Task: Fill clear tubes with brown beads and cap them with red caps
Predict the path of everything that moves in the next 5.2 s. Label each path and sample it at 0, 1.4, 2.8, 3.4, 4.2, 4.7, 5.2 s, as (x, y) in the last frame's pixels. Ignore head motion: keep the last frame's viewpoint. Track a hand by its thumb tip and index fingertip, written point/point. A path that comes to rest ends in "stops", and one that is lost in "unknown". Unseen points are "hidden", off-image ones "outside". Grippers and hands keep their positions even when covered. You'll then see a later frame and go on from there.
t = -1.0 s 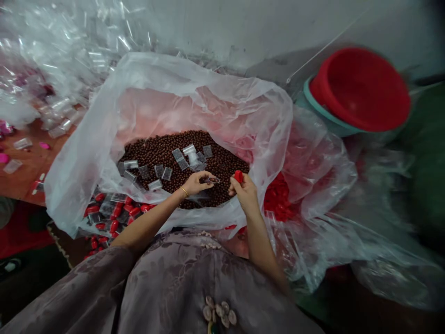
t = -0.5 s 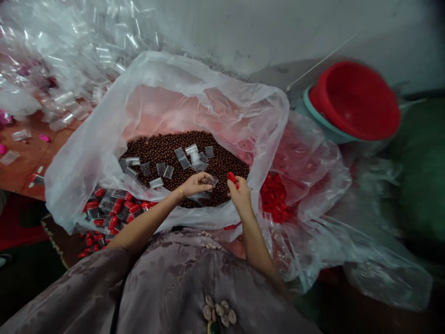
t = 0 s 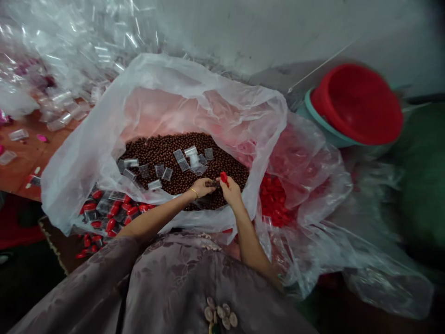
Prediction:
clear plastic tube: (211, 184) (215, 200) hidden hidden hidden hidden hidden
red cap: (224, 177) (220, 198) hidden hidden hidden hidden hidden
clear plastic tube: (168, 174) (168, 174) (168, 174) (183, 180) (204, 188) (210, 181) (207, 183)
left hand: (214, 189)/(215, 186) (220, 209)/(217, 206) unknown
right hand: (222, 179)/(219, 180) (222, 205)/(218, 194) (270, 195)/(270, 196) (282, 196)/(286, 199) (228, 173)/(229, 173) (224, 175)/(221, 174) (226, 180)/(226, 180)

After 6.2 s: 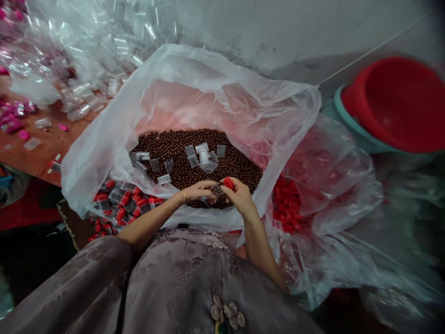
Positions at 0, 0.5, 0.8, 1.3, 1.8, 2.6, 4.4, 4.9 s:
clear plastic tube: (217, 190) (217, 189) (217, 192) (216, 191) (217, 196) (219, 199) hidden hidden
red cap: (228, 184) (231, 184) (228, 185) (222, 187) (223, 192) (223, 196) hidden hidden
left hand: (217, 198)/(217, 194) (215, 197)/(219, 192) (215, 198)/(219, 195) (219, 198)/(219, 194) (221, 204)/(220, 201) (222, 209)/(220, 207) (125, 197)/(121, 193) (170, 163)/(171, 162)
right hand: (222, 186)/(221, 182) (235, 180)/(226, 183) (225, 188)/(225, 183) (225, 191)/(219, 180) (226, 199)/(221, 186) (225, 205)/(220, 190) (276, 197)/(282, 198) (288, 216)/(293, 214)

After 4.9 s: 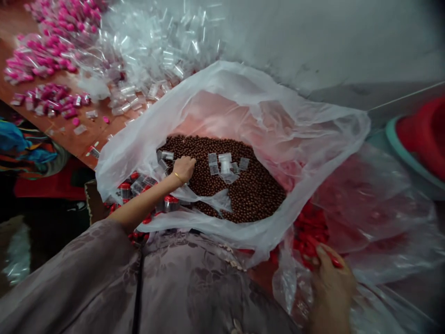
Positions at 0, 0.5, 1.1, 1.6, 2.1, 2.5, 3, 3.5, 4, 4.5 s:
clear plastic tube: (192, 166) (192, 165) (193, 169) (198, 166) (205, 185) (211, 202) (221, 219) (219, 218) (218, 223) (219, 213)
handful of red caps: (332, 259) (275, 227) (196, 152) (223, 165) (230, 209) (237, 214) (237, 207) (247, 206) (235, 203) (240, 208)
left hand: (193, 166)/(193, 164) (196, 168)/(191, 165) (197, 168)/(194, 174) (200, 171)/(200, 166) (209, 191)/(211, 180) (217, 204)/(215, 196) (231, 226)/(227, 213) (227, 227)/(224, 216) (220, 229)/(225, 222) (226, 222)/(226, 213)
right hand: (313, 247)/(319, 247) (275, 221)/(274, 224) (196, 153)/(193, 149) (214, 163)/(214, 159) (230, 191)/(225, 191) (236, 202)/(234, 201) (251, 202)/(245, 198) (237, 213)/(237, 206) (226, 207)/(224, 198) (235, 211)/(232, 202)

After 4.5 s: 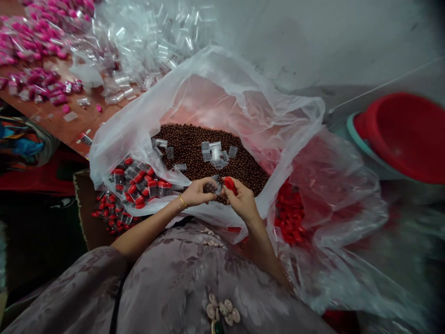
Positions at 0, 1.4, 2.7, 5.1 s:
clear plastic tube: (211, 187) (231, 185) (191, 163) (198, 180)
left hand: (216, 197)/(217, 190) (237, 195)/(237, 191) (196, 160)/(194, 161) (201, 182)/(202, 177)
right hand: (225, 186)/(222, 180) (225, 199)/(220, 194) (199, 155)/(194, 150) (362, 296)/(353, 281)

